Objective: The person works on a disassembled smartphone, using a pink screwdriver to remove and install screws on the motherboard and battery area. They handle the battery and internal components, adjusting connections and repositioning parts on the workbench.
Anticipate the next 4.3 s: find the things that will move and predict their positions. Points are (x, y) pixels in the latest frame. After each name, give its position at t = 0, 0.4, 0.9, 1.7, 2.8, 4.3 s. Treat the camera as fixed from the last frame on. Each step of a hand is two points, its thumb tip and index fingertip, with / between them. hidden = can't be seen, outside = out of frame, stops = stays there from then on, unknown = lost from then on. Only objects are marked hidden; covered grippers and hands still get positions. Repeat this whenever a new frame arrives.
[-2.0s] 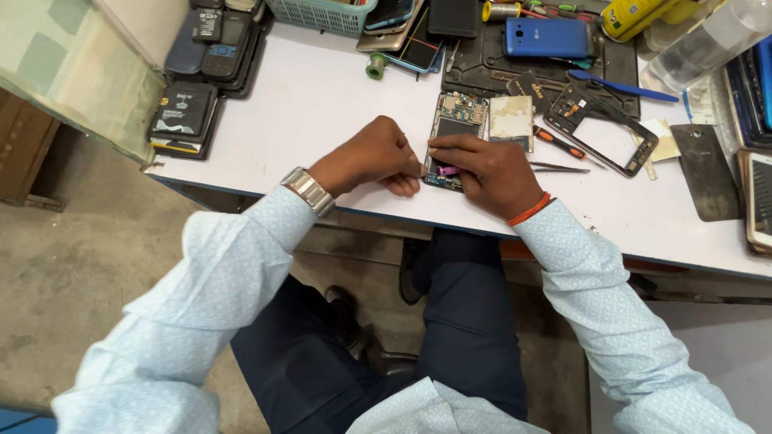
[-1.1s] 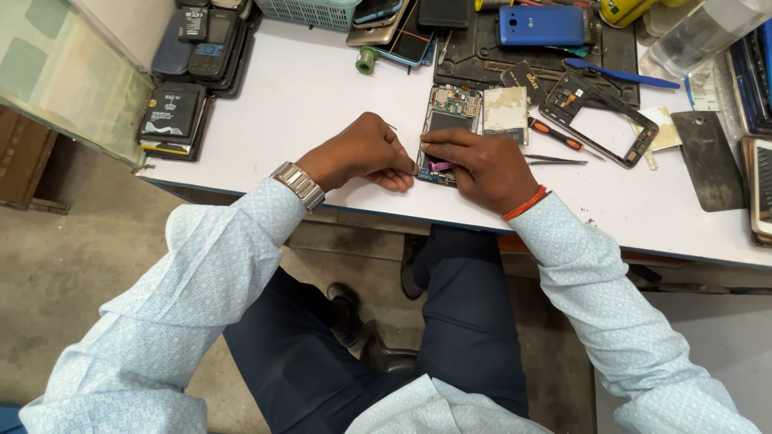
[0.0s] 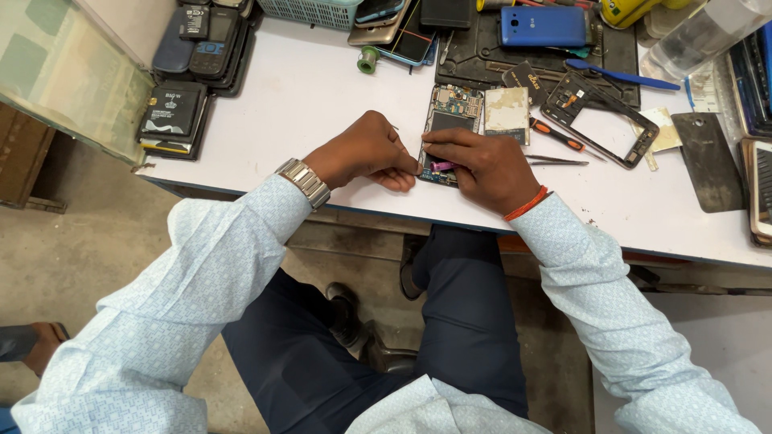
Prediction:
pink screwdriver: (446, 166) (438, 170) (423, 200) (421, 214) (419, 213) (383, 180)
disassembled smartphone with exposed motherboard: (451, 134) (444, 138) (423, 174) (421, 190) (419, 189) (382, 157)
left hand: (416, 167)/(406, 169) (410, 173)/(400, 174) (386, 200)/(376, 203) (382, 224)/(375, 225) (383, 222)/(370, 220) (349, 185)/(351, 191)
right hand: (456, 162)/(429, 149) (450, 166)/(423, 154) (441, 197)/(408, 184) (437, 210)/(407, 200) (434, 209)/(405, 200) (381, 187)/(367, 182)

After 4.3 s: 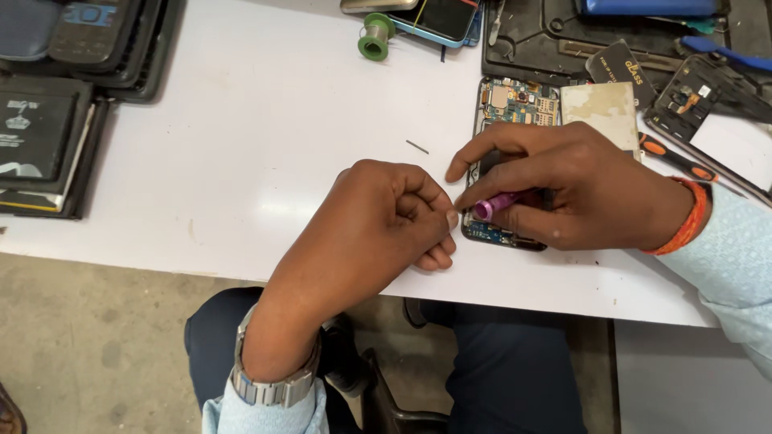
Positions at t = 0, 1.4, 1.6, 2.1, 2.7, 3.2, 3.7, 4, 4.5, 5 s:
pink screwdriver: (504, 203) (503, 207) (504, 202) (514, 191) (510, 188) (527, 175) (552, 192) (525, 219) (512, 210) (449, 212)
disassembled smartphone with exposed motherboard: (513, 163) (493, 173) (494, 172) (496, 172) (496, 171) (513, 179) (509, 177) (509, 174) (507, 173) (449, 203)
left hand: (454, 215)/(451, 224) (449, 239)/(436, 242) (455, 238)/(437, 245) (454, 238)/(442, 238) (452, 237)/(444, 245) (464, 241)/(449, 249) (458, 240)/(448, 251) (462, 243)/(447, 252) (476, 248)/(452, 250) (411, 236)/(362, 232)
right hand: (498, 213)/(474, 206) (488, 223)/(475, 221) (487, 223)/(477, 219) (484, 222)/(472, 214) (478, 225)/(468, 215) (483, 225)/(473, 208) (509, 208)/(491, 188) (518, 221)/(489, 220) (504, 211)/(472, 196) (416, 217)/(412, 179)

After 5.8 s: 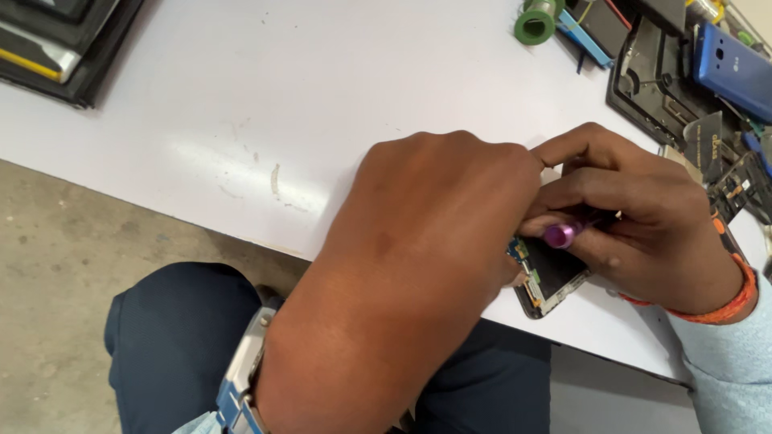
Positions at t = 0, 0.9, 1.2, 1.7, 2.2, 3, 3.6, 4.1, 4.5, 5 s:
pink screwdriver: (572, 229) (590, 207) (581, 219) (553, 226) (554, 228) (559, 216) (573, 166) (571, 160) stops
disassembled smartphone with exposed motherboard: (574, 237) (560, 241) (559, 246) (567, 248) (565, 249) (565, 252) (574, 258) (568, 256) stops
left hand: (514, 253)/(498, 222) (500, 232)/(492, 234) (513, 242)/(506, 221) (510, 245)/(505, 231) (505, 251)/(506, 231) (512, 250)/(501, 232) (532, 283)/(517, 225) (522, 270)/(512, 230) (529, 270)/(513, 234) (528, 267)/(513, 230)
right hand: (539, 228)/(529, 202) (531, 225)/(522, 200) (533, 231)/(527, 206) (533, 235)/(532, 204) (533, 237)/(531, 211) (537, 227)/(539, 210) (550, 201)/(555, 178) (517, 234)/(535, 208) (522, 235)/(539, 209) (519, 241)/(541, 216)

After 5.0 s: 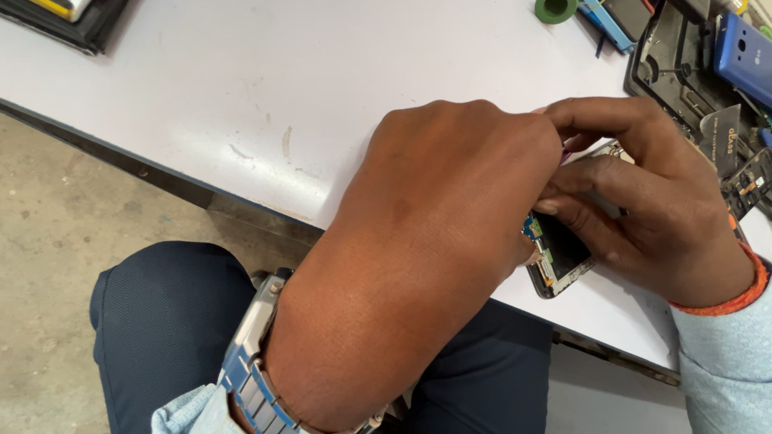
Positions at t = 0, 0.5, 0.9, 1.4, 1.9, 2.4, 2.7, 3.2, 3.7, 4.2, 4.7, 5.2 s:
disassembled smartphone with exposed motherboard: (580, 217) (575, 217) (572, 218) (573, 219) (576, 215) (576, 214) (587, 210) (600, 213) (597, 210) (633, 219) (647, 237) (638, 243)
left hand: (541, 225)/(528, 181) (522, 220)/(520, 181) (528, 224)/(526, 174) (527, 219)/(529, 169) (526, 214)/(523, 174) (522, 208)/(522, 173) (539, 233)/(538, 171) (535, 243)/(510, 202) (528, 246)/(498, 210) (540, 248)/(510, 218) (552, 277)/(515, 245) (554, 281)/(517, 250)
right hand: (529, 209)/(554, 182) (521, 200)/(554, 181) (531, 197)/(554, 182) (537, 209)/(545, 183) (536, 216)/(532, 194) (535, 220)/(534, 200) (549, 211)/(540, 195) (556, 205)/(555, 186) (552, 216)/(539, 196) (634, 190)/(614, 171) (658, 206)/(654, 188) (610, 219)/(614, 201)

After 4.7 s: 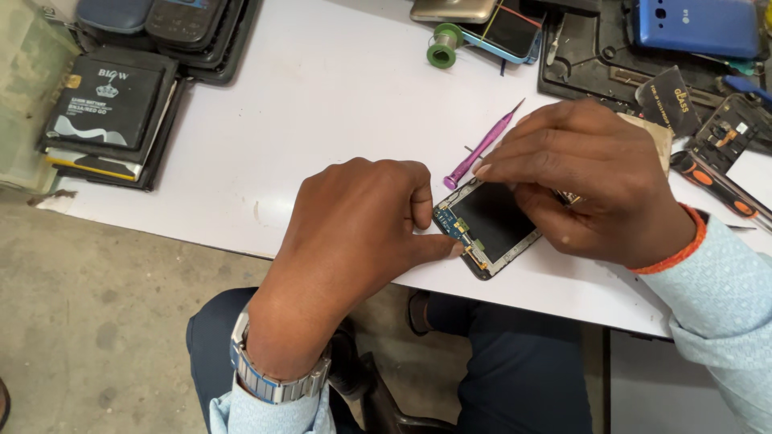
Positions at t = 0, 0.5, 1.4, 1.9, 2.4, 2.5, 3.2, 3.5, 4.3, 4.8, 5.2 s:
disassembled smartphone with exposed motherboard: (508, 205) (502, 208) (502, 206) (498, 206) (496, 208) (495, 211) (492, 210) (491, 209) (501, 209) stops
left hand: (452, 250)/(412, 233) (455, 253)/(414, 235) (453, 256)/(414, 239) (454, 257)/(424, 230) (483, 279)/(464, 195) (482, 279)/(472, 198) (499, 284)/(489, 198) (496, 282)/(475, 194) (488, 276)/(491, 190) (496, 279)/(495, 194) (494, 278)/(496, 192)
right hand: (521, 179)/(490, 170) (496, 197)/(477, 185) (500, 212)/(477, 201) (511, 180)/(493, 159) (515, 198)/(498, 181) (512, 204)/(498, 184) (537, 186)/(514, 170) (566, 160)/(539, 121) (553, 202)/(519, 166) (566, 155)/(551, 110) (570, 167)/(554, 140)

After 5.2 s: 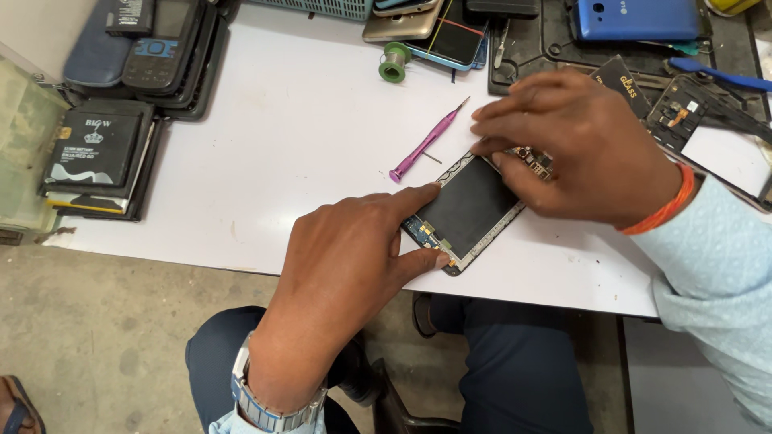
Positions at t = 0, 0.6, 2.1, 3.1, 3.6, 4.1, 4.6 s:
left hand: (439, 262)/(435, 186) (439, 263)/(438, 186) (422, 221)/(405, 196) (444, 270)/(416, 263) (451, 273)/(407, 272) (619, 158)/(558, 125) (645, 23)/(603, 13)
right hand: (501, 157)/(482, 134) (475, 184)/(455, 167) (607, 65)/(616, 20) outside outside (658, 238)/(637, 99) (647, 180)/(658, 29)

